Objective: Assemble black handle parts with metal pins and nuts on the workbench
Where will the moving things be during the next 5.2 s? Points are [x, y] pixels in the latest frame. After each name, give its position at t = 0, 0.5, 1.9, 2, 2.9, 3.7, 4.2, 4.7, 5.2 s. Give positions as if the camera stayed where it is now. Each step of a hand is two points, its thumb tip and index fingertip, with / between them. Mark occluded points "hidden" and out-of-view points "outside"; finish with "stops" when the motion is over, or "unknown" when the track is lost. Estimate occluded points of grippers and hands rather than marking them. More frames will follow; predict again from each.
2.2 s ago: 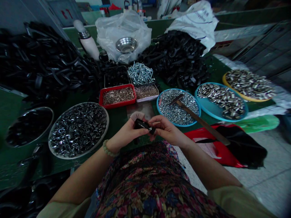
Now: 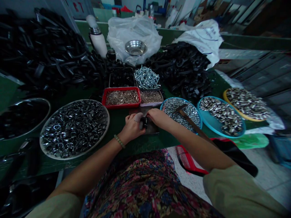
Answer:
black handle body: [143, 122] [143, 122] [143, 115] [143, 114] [140, 119] [143, 120] [145, 118] [141, 117] [145, 117]
bolt with black sleeve: [145, 125] [145, 125] [136, 109] [138, 110] [135, 114] [139, 116] hidden hidden hidden
shiny metal cap: hidden hidden hidden hidden hidden hidden [177, 108] [148, 114] [143, 109]
left hand: [144, 128]/[143, 115] [144, 127]/[143, 116] [151, 111]/[142, 101] [152, 114]/[143, 103] [149, 116]/[140, 107] [153, 118]/[142, 106] [155, 121]/[145, 103] [150, 120]/[143, 100] [150, 113]/[149, 110]
right hand: [148, 116]/[147, 116] [184, 117]/[187, 113] [226, 119]/[226, 115] [222, 115]/[223, 111] [212, 113]/[212, 111] [216, 112]/[216, 110] [184, 110]/[180, 105] [151, 117]/[152, 114] [164, 93]/[159, 94]

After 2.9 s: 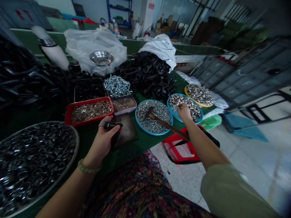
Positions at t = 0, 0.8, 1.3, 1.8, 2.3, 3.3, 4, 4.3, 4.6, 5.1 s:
black handle body: [114, 130] [118, 129] [118, 127] [113, 128] [118, 127] [110, 137] [114, 146] [112, 136] [114, 137] [112, 135]
shiny metal cap: hidden hidden [148, 110] [120, 123] [114, 119] [102, 122] [116, 128] [119, 128] [119, 129] [121, 128]
curved black lever: hidden hidden hidden hidden hidden [139, 97] [140, 146] [142, 147] [137, 151] [122, 137]
left hand: [120, 125]/[111, 117] [124, 127]/[113, 116] [126, 129]/[114, 112] [121, 129]/[110, 111] [119, 122]/[119, 119] [105, 124]/[107, 124] [117, 132]/[118, 129] [116, 134]/[114, 133] [119, 135]/[121, 131] [110, 139]/[115, 130]
right hand: [178, 108]/[178, 107] [180, 107]/[180, 106] [151, 112]/[149, 108] [120, 126]/[121, 123] [135, 98]/[131, 100] [139, 96]/[135, 96] [120, 123]/[125, 133] [117, 127]/[125, 135] [116, 127]/[123, 137] [103, 110]/[106, 110]

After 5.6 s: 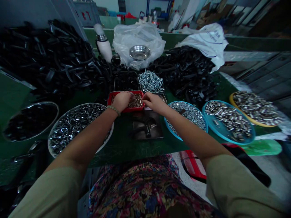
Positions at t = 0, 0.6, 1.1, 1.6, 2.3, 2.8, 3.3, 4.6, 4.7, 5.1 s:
wooden-handled hammer: [184, 114] [184, 114] [199, 135] [191, 135] [187, 134] [181, 135] [206, 133] [193, 112] stops
black handle body: [140, 130] [140, 130] [144, 126] [146, 127] [143, 115] [146, 129] [146, 126] [143, 126] stops
bolt with black sleeve: [148, 133] [148, 133] [148, 132] [151, 132] [150, 132] [150, 132] hidden [140, 122] [140, 122] hidden
shiny metal cap: [153, 126] [153, 126] [153, 124] [154, 123] [154, 125] [154, 126] [158, 118] [148, 118] stops
curved black lever: [140, 119] [140, 119] [148, 119] [148, 118] [148, 115] [150, 122] [151, 129] [152, 131] stops
left hand: [130, 97]/[132, 97] [136, 103]/[136, 101] [145, 120]/[149, 115] [146, 126]/[148, 124] [145, 116]/[148, 114] [144, 133]/[150, 126] [149, 123]/[151, 125] [152, 93]/[152, 95] [152, 95]/[153, 96] [146, 119]/[147, 119]
right hand: [143, 101]/[141, 99] [156, 121]/[157, 122] [175, 122]/[175, 116] [180, 127]/[175, 119] [176, 123]/[173, 112] [173, 129]/[169, 120] [185, 119]/[183, 113] [156, 98]/[156, 98] [157, 98]/[156, 98] [152, 115]/[150, 115]

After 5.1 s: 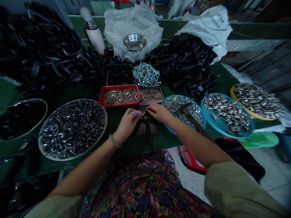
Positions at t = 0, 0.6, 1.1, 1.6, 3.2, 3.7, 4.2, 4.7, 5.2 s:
wooden-handled hammer: [200, 129] [200, 129] [200, 127] [162, 124] [177, 132] [176, 132] [171, 133] [169, 133] [170, 135]
left hand: [140, 116]/[141, 115] [140, 121]/[142, 120] [142, 127]/[142, 122] [140, 126]/[142, 123] [145, 114]/[146, 114] [145, 120]/[143, 120] [144, 124]/[145, 120] [144, 121]/[144, 120] [145, 122]/[146, 119]
right hand: [147, 111]/[145, 111] [146, 114]/[144, 113] [193, 123]/[193, 116] [159, 121]/[153, 113] [172, 126]/[168, 121] [172, 127]/[168, 121] [168, 129]/[164, 123] [165, 129]/[163, 123] [165, 131]/[162, 125]

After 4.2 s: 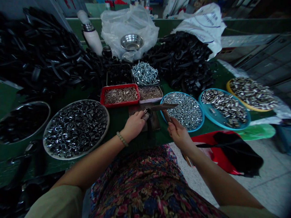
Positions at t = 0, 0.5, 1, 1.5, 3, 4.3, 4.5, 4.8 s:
wooden-handled hammer: [172, 127] [171, 127] [171, 128] [173, 127] [201, 126] stops
black handle body: [142, 118] [142, 117] [143, 117] [144, 116] [143, 120] [148, 116] [136, 120] [43, 151]
shiny metal cap: [145, 112] hidden hidden hidden [146, 110] [134, 113] [133, 114] [42, 131]
curved black lever: [149, 124] [150, 124] [151, 124] [153, 125] hidden [155, 122] [142, 122] [43, 154]
left hand: [145, 120]/[147, 117] [145, 118]/[145, 117] [147, 118]/[148, 116] [147, 119]/[152, 114] [49, 110]/[50, 112] [138, 131]/[140, 124] [135, 132]/[135, 124] [52, 145]/[50, 138]

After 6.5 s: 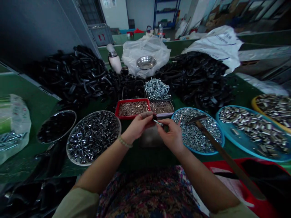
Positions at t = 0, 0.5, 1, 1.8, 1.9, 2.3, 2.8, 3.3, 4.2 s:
silver bolt: [157, 122] [156, 141] [148, 137] [192, 148] [191, 148] [187, 145] [182, 142] [180, 142] [168, 137]
black plastic sleeve: [154, 117] [154, 144] [151, 142] [198, 149] [213, 149] [214, 148] [187, 150] [188, 148] [175, 144]
left hand: [152, 113]/[154, 111] [152, 145]/[154, 138] [119, 132]/[119, 128] [185, 138]/[186, 131] [190, 134]/[192, 131] [193, 134]/[197, 134] [182, 139]/[179, 135] [172, 139]/[177, 144] [113, 95]/[116, 89]
right hand: [159, 125]/[158, 123] [158, 136]/[157, 137] [151, 143]/[149, 140] [198, 153]/[194, 144] [214, 153]/[212, 145] [214, 151]/[212, 144] [190, 153]/[183, 146] [188, 150]/[181, 144] [177, 145]/[174, 139]

